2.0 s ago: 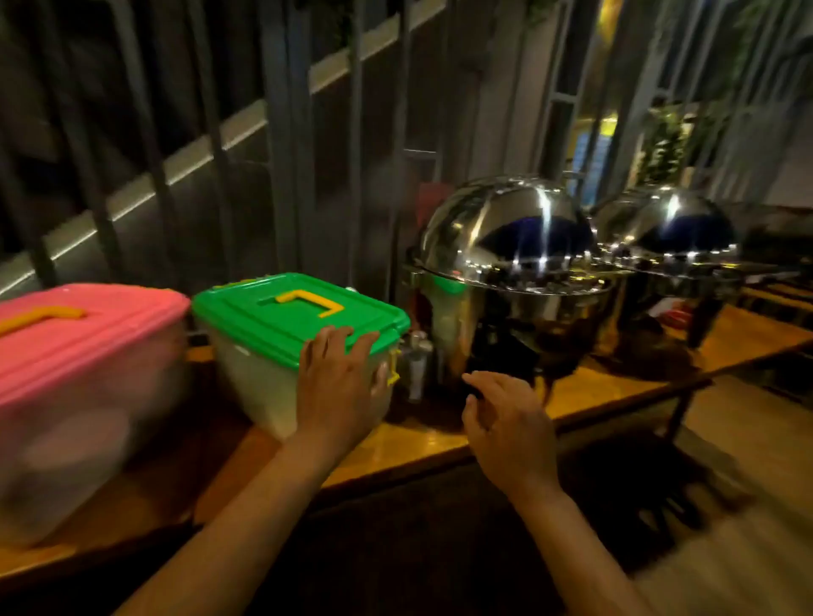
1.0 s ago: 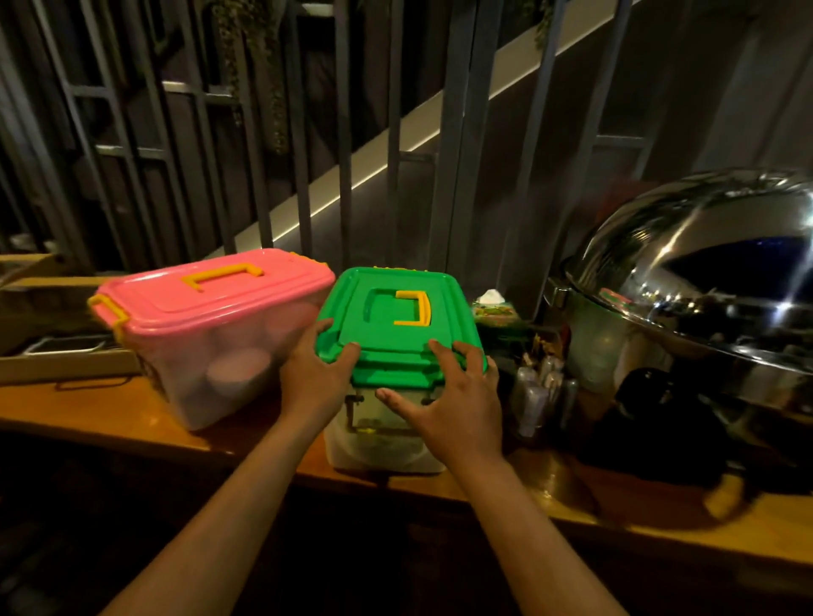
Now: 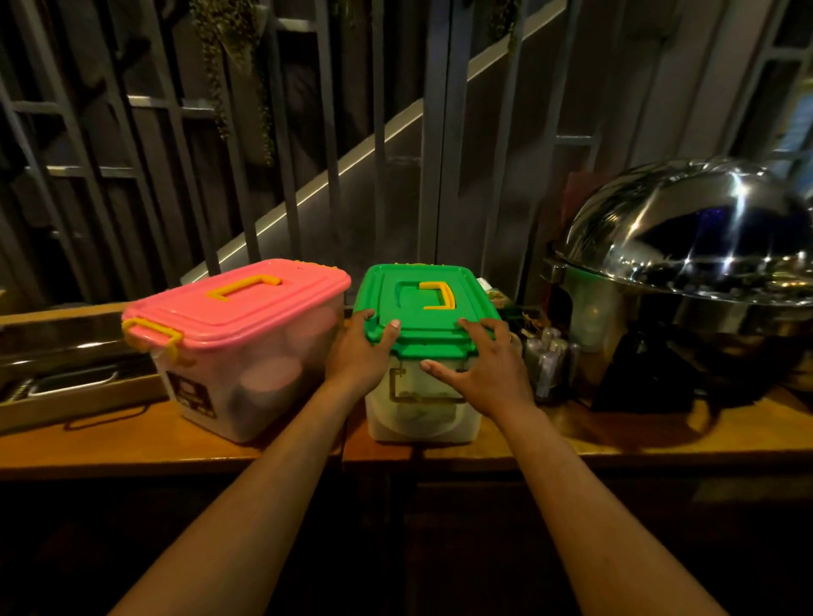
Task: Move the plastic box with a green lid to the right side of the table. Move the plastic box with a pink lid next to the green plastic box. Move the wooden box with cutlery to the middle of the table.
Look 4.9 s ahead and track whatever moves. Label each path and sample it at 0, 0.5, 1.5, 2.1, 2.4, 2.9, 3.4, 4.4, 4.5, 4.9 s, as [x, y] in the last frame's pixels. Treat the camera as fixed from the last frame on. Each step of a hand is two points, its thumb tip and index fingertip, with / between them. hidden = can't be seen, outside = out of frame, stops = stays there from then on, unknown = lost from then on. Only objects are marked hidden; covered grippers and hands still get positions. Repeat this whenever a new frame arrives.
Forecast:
plastic box with pink lid: [241, 340] [241, 340] [255, 339] [285, 340] [285, 342] [302, 339] stops
wooden cutlery box with black chopsticks: [70, 368] [70, 368] [70, 368] [70, 368] [70, 368] [70, 368] [70, 368] [121, 370] [117, 373] [179, 379]
left hand: [396, 321]/[376, 315] [247, 348]/[251, 333] [176, 303]/[164, 297] [206, 315]/[202, 305] [196, 311]/[200, 307] [38, 363]/[48, 347] outside outside outside [31, 359]/[49, 358]
right hand: [426, 362]/[463, 321] [352, 338]/[357, 315] [220, 352]/[229, 328] [267, 353]/[286, 324] [264, 354]/[286, 325] [114, 346]/[134, 321] outside outside outside/[2, 354] [60, 381]/[114, 359]

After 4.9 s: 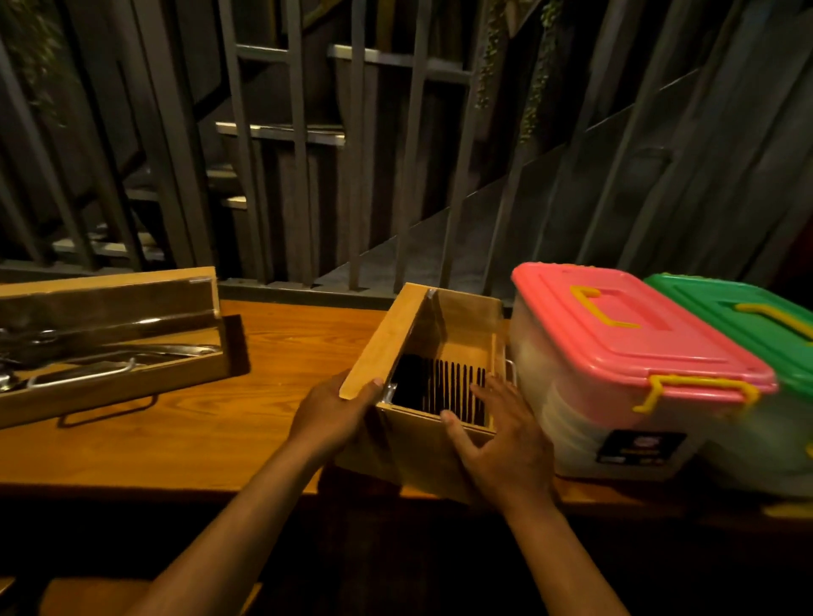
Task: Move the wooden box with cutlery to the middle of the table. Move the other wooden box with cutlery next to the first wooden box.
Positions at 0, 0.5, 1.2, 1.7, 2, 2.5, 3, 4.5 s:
wooden cutlery box with black chopsticks: [432, 387] [448, 386] stops
wooden cutlery box with metal spoons: [108, 343] [108, 343] [108, 343] [108, 343] [108, 343] [108, 343] [108, 343] [215, 365]
left hand: [379, 376]/[368, 370] [408, 387]/[391, 387] [405, 402]/[379, 395] [84, 490]/[62, 426] outside outside outside [74, 359]/[87, 352]
right hand: [452, 413]/[471, 382] [522, 407]/[503, 380] [515, 406]/[507, 383] [236, 442]/[256, 390] outside/[24, 427] outside outside [103, 412]/[154, 366]

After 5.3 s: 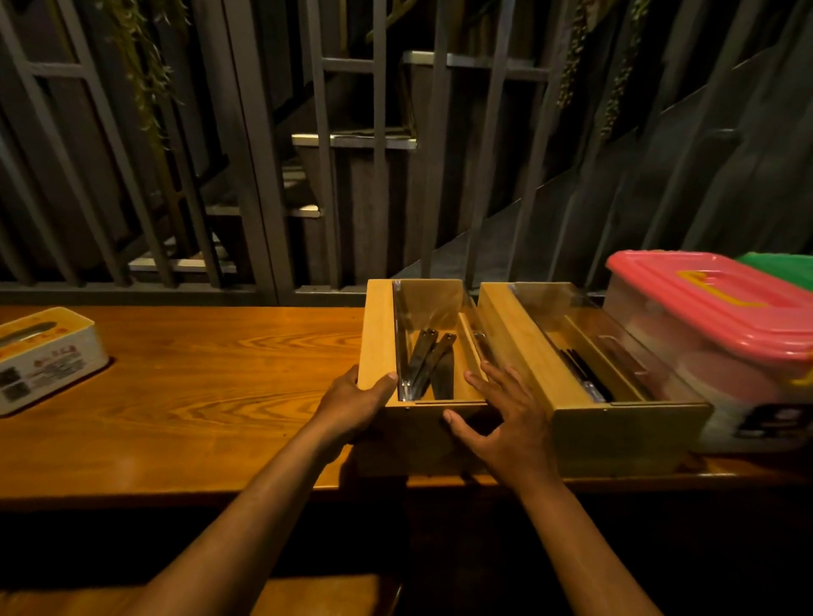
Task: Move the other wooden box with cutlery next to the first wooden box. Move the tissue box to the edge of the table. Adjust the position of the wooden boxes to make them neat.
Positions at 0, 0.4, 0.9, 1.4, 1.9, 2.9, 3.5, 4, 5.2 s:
wooden cutlery box with metal spoons: [426, 371] [442, 370] [442, 370] [442, 370] [442, 370] [442, 370] [442, 370] [442, 370] [417, 353]
white tissue box with orange top: [44, 358] [44, 358] [44, 358] [34, 355] [108, 382] [301, 346] [321, 304] [309, 299] [317, 305]
left hand: [396, 365]/[374, 362] [305, 360]/[286, 330] outside outside [85, 394]/[63, 361] [261, 373]/[280, 336] [293, 333]/[300, 293] [298, 314]/[303, 294] [391, 390]/[393, 350]
right hand: [450, 411]/[467, 372] [361, 372]/[369, 341] [79, 408]/[94, 374] [49, 422]/[68, 392] [111, 427]/[117, 379] [308, 360]/[305, 354] [326, 334]/[323, 301] [321, 318]/[319, 275] [445, 400]/[438, 346]

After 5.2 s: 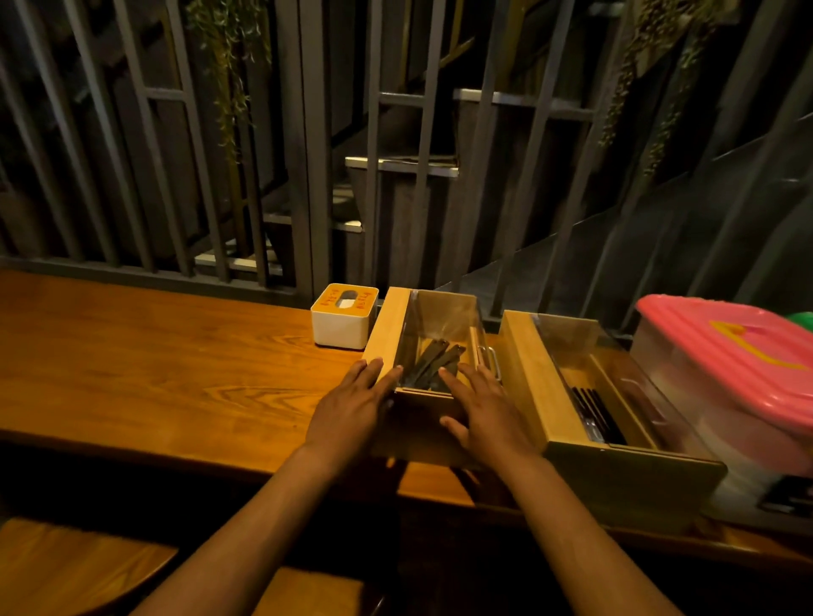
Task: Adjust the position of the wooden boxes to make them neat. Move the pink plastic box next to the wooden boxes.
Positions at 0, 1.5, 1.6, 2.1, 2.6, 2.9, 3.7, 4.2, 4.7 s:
plastic box with pink lid: [734, 394] [734, 394] [734, 394] [734, 394] [734, 394] [734, 394] [734, 394] [656, 387] [647, 383]
wooden cutlery box with black chopsticks: [603, 413] [603, 413] [572, 410] [558, 395] [543, 368] [543, 363] [561, 369] stops
wooden cutlery box with metal spoons: [429, 368] [410, 346] stops
left hand: [393, 396]/[400, 360] [511, 403]/[509, 363] [567, 433]/[557, 387] [573, 443]/[587, 393] [542, 392]/[556, 355] [534, 385]/[548, 350] [617, 371]/[612, 341] outside outside
right hand: [443, 414]/[443, 362] [556, 386]/[554, 354] [609, 418]/[606, 382] [635, 462]/[634, 398] [597, 414]/[595, 363] [589, 408]/[587, 358] [659, 370]/[643, 329] outside outside

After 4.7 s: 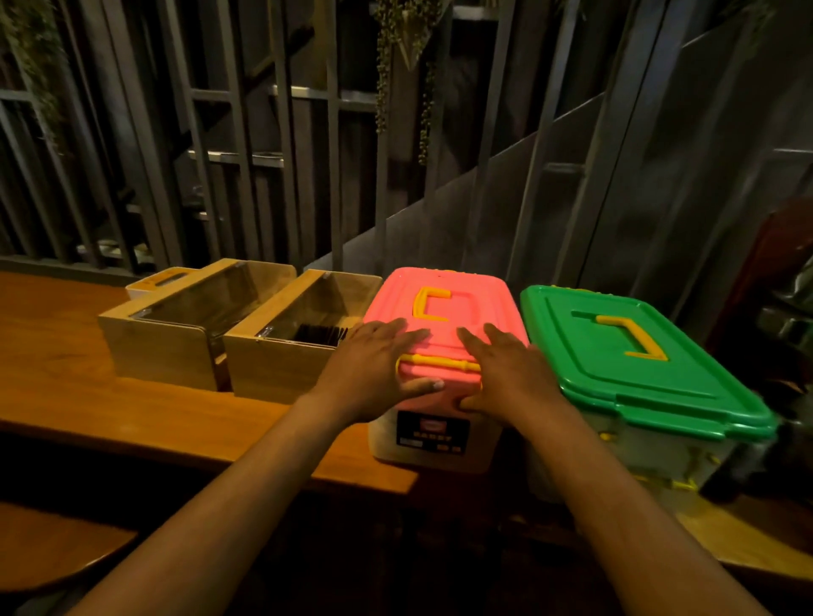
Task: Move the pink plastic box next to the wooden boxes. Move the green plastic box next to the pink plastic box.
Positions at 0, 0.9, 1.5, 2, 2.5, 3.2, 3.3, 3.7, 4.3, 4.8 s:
plastic box with green lid: [638, 387] [638, 387] [638, 387] [625, 396] [594, 389] [574, 374] [570, 373] [565, 358] [559, 340] [556, 340]
plastic box with pink lid: [441, 358] [437, 321] stops
left hand: [439, 382]/[425, 326] [433, 329]/[423, 290] [432, 324]/[423, 290] [545, 364]/[543, 341] [687, 421]/[630, 370] [668, 399]/[605, 348] [660, 396]/[601, 344] [637, 370]/[588, 327] [616, 343]/[577, 308] [617, 341]/[576, 309]
right hand: [458, 399]/[460, 321] [448, 346]/[453, 286] [444, 351]/[454, 286] [569, 356]/[576, 322] [711, 441]/[684, 368] [660, 416]/[651, 344] [654, 413]/[648, 342] [630, 390]/[627, 328] [613, 362]/[611, 307] [611, 361]/[610, 307]

